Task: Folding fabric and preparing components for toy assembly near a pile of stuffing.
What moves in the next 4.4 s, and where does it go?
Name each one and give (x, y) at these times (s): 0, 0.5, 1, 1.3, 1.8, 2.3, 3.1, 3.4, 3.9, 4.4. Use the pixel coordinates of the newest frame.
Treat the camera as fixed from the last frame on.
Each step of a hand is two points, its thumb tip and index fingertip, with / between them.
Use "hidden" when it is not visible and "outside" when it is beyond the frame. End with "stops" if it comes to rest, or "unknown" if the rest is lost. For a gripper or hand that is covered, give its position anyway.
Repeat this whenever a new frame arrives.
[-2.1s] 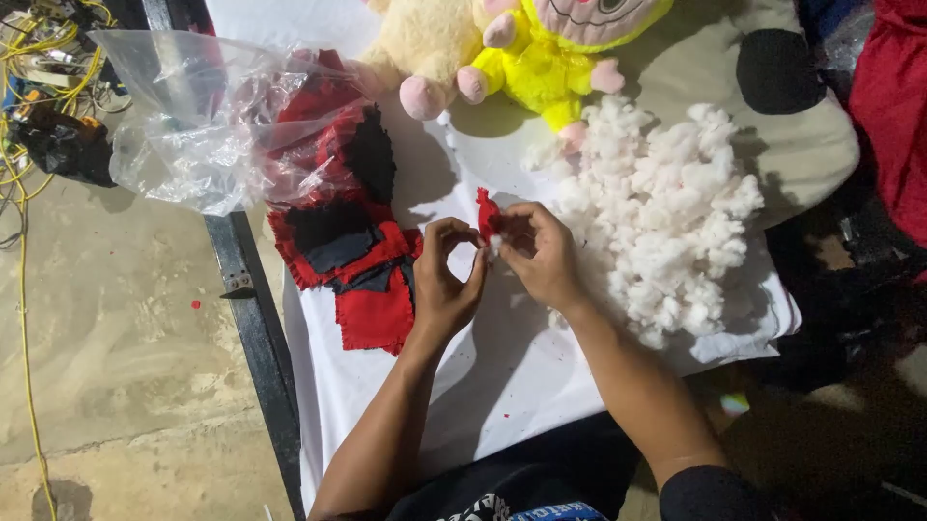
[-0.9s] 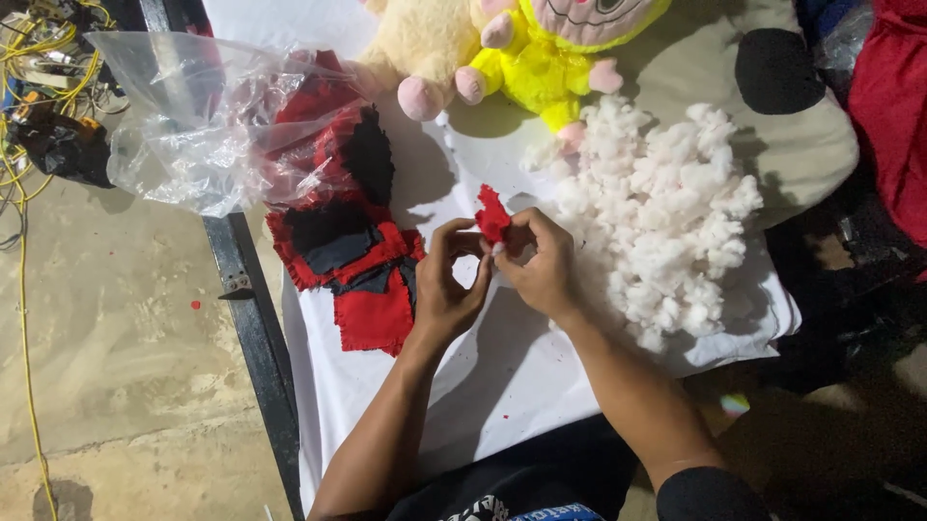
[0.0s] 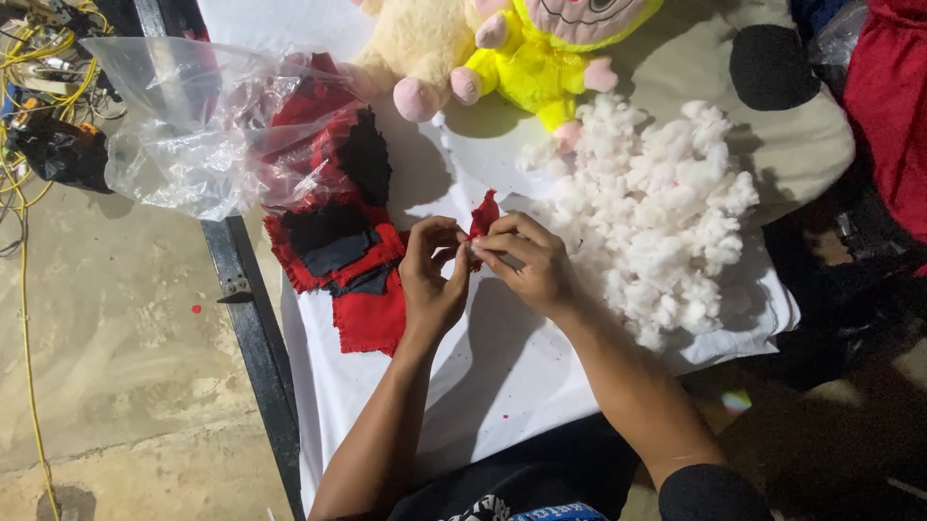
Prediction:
red fabric pouch: (482, 224) (480, 224) (471, 220) (465, 231) (472, 252) (469, 262) (480, 280) (479, 280) (471, 230) (471, 230)
left hand: (466, 246)/(455, 222) (486, 253)/(474, 236) (468, 245)/(458, 228) (465, 247)/(450, 232) (474, 248)/(468, 235) (453, 235)/(461, 236) (467, 248)/(476, 251) (474, 250)/(482, 255) (459, 237)/(434, 195) (461, 242)/(452, 204)
right hand: (476, 247)/(472, 240) (489, 243)/(505, 244) (483, 254)/(479, 239) (479, 251)/(474, 242) (475, 265)/(488, 241) (470, 268)/(474, 257) (462, 307)/(489, 293) (474, 298)/(495, 300) (477, 258)/(502, 258) (474, 265)/(493, 269)

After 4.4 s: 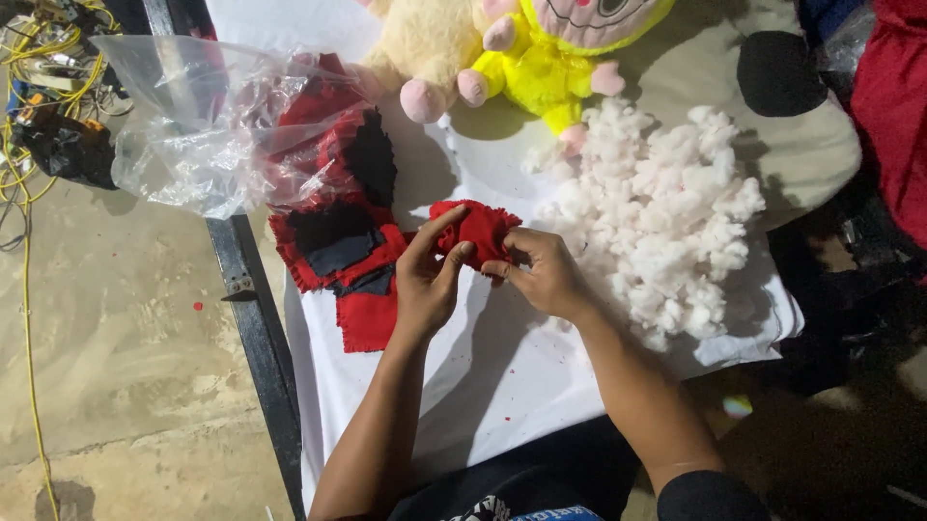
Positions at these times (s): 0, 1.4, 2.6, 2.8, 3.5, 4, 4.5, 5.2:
left hand: (467, 243)/(457, 206) (476, 248)/(465, 204) (472, 241)/(451, 195) (456, 238)/(419, 195) (477, 242)/(469, 242) (468, 241)/(461, 242) (469, 244)/(473, 230) (462, 248)/(468, 234)
right hand: (479, 267)/(497, 271) (493, 267)/(511, 288) (490, 251)/(500, 269) (481, 257)/(482, 249) (490, 263)/(482, 259) (513, 244)/(506, 229) (535, 240)/(532, 218) (508, 240)/(493, 237)

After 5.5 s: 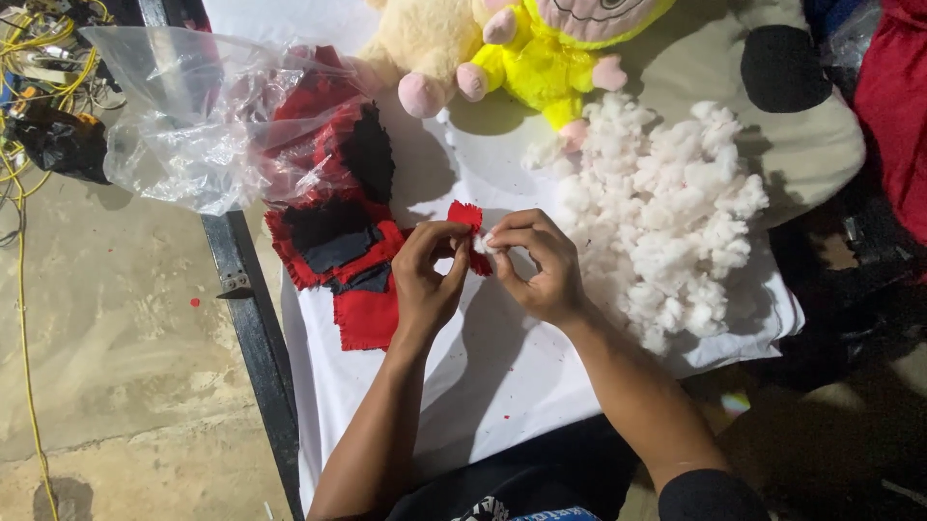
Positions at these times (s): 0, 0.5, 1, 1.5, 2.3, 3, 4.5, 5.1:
red fabric pouch: (466, 233) (470, 231) (466, 228) (470, 230) (475, 231) (479, 232) (482, 255) (467, 252)
left hand: (465, 244)/(469, 228) (475, 244)/(476, 227) (471, 240)/(464, 220) (467, 244)/(473, 232) (468, 242)/(466, 224) (478, 243)/(470, 220) (469, 237)/(474, 233) (447, 227)/(452, 225)
right hand: (495, 247)/(487, 243) (489, 246)/(495, 244) (482, 252)/(478, 247) (482, 246)/(484, 248) (481, 252)/(478, 246) (487, 248)/(494, 239) (477, 273)/(489, 254) (481, 274)/(495, 241)

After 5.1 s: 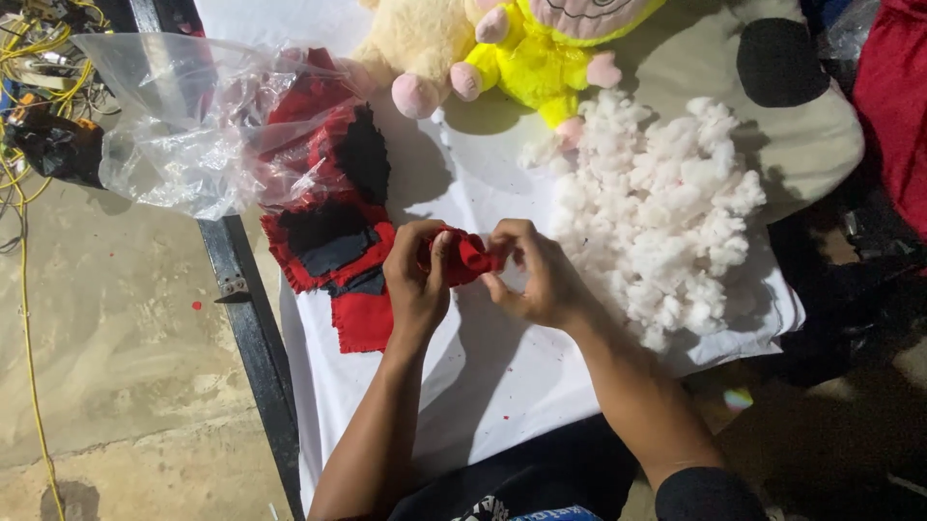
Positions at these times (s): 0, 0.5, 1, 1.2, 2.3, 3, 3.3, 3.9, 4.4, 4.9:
red fabric pouch: (463, 256) (461, 254) (464, 253) (465, 251) (479, 243) (478, 243) (478, 240) (478, 237) (484, 239) (476, 237)
small white stuffing tuft: hidden hidden (529, 241) (525, 234) (515, 252) (516, 253) (512, 259) (487, 257) (500, 263) (494, 250)
left hand: (443, 231)/(449, 229) (446, 233)/(451, 229) (442, 237)/(451, 227) (445, 238)/(454, 226) (486, 250)/(479, 255) (483, 255)/(480, 252) (480, 250)/(479, 243) (481, 252)/(475, 246) (492, 269)/(492, 258) (483, 258)/(481, 243)
right hand: (477, 278)/(491, 245) (536, 311)/(522, 267) (517, 243)/(523, 229) (519, 230)/(522, 228) (493, 248)/(499, 248) (495, 249)/(499, 250) (508, 255)/(492, 255) (499, 251)/(488, 243) (500, 255)/(511, 245) (486, 256)/(490, 247)

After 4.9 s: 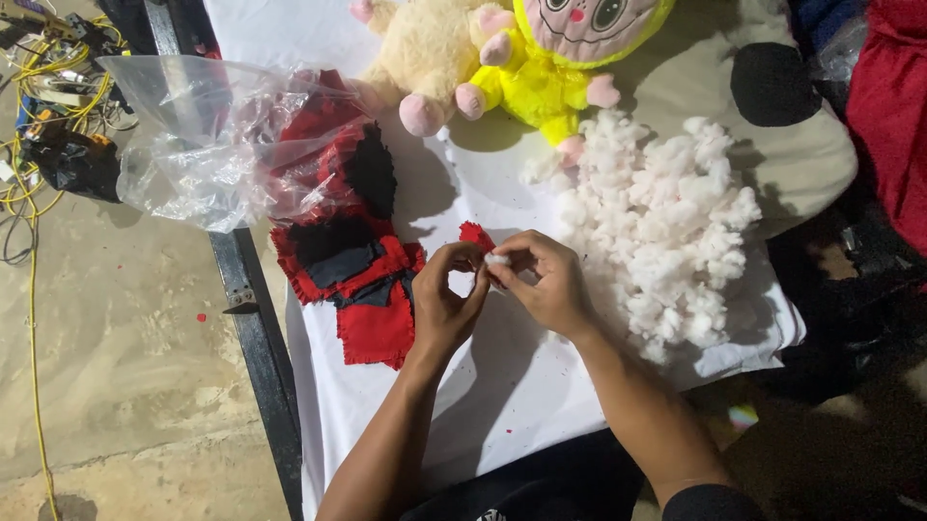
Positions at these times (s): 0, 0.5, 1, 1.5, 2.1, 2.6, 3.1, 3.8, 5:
red fabric pouch: (478, 247) (475, 251) (483, 272) (480, 279) (481, 284) (478, 285) (488, 292) (485, 290) (478, 284)
small white stuffing tuft: (495, 260) (475, 257) (477, 257) (479, 258) (476, 268) (476, 273) (488, 286) (485, 269) hidden
left hand: (485, 268)/(482, 253) (465, 258)/(459, 239) (474, 263)/(463, 242) (459, 253)/(468, 248) (452, 252)/(462, 253) (456, 256)/(465, 255) (467, 262)/(480, 263) (466, 258)/(478, 254) (454, 252)/(464, 253)
right hand: (488, 266)/(492, 257) (493, 279)/(476, 256) (477, 287)/(476, 276) (477, 281)/(472, 252) (474, 291)/(475, 265) (482, 281)/(472, 271) (471, 305)/(495, 299) (493, 275)/(483, 262) (487, 290)/(476, 280)

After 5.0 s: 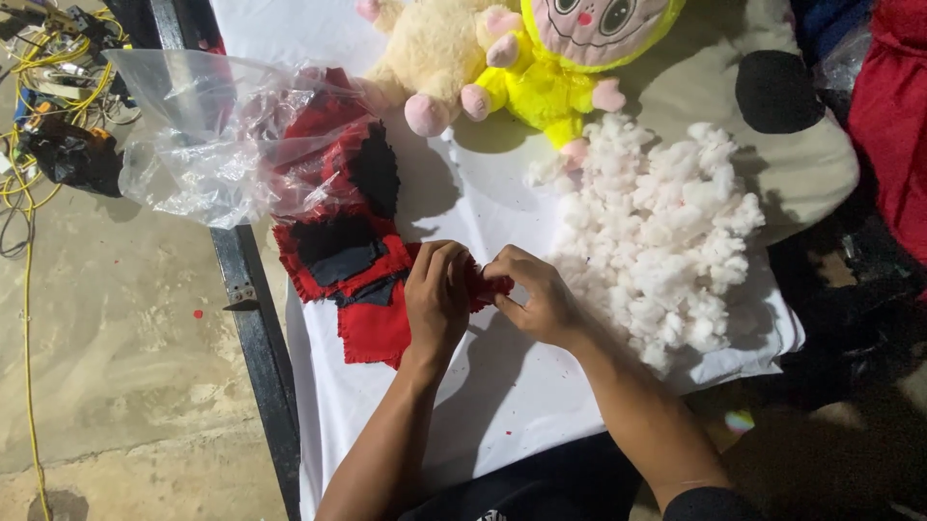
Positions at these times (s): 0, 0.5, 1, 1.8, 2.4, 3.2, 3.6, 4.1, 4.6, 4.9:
red fabric pouch: (482, 285) (483, 282) (485, 286) (482, 295) (490, 296) (482, 243) (484, 246) (472, 252) stops
left hand: (459, 253)/(469, 254) (458, 253)/(467, 253) (464, 258)/(475, 259) (464, 256)/(476, 261) (477, 261)/(487, 264) (464, 253)/(443, 219) (481, 255)/(472, 221) (479, 257)/(467, 218) (468, 257)/(471, 232) (464, 252)/(468, 228)
right hand: (490, 292)/(480, 281) (486, 289)/(483, 264) (494, 289)/(484, 286) (498, 276)/(490, 287) (479, 312)/(495, 302) (504, 261)/(504, 245) (494, 267)/(502, 257) (533, 246)/(535, 238) (554, 245)/(547, 236) (545, 234)/(541, 227)

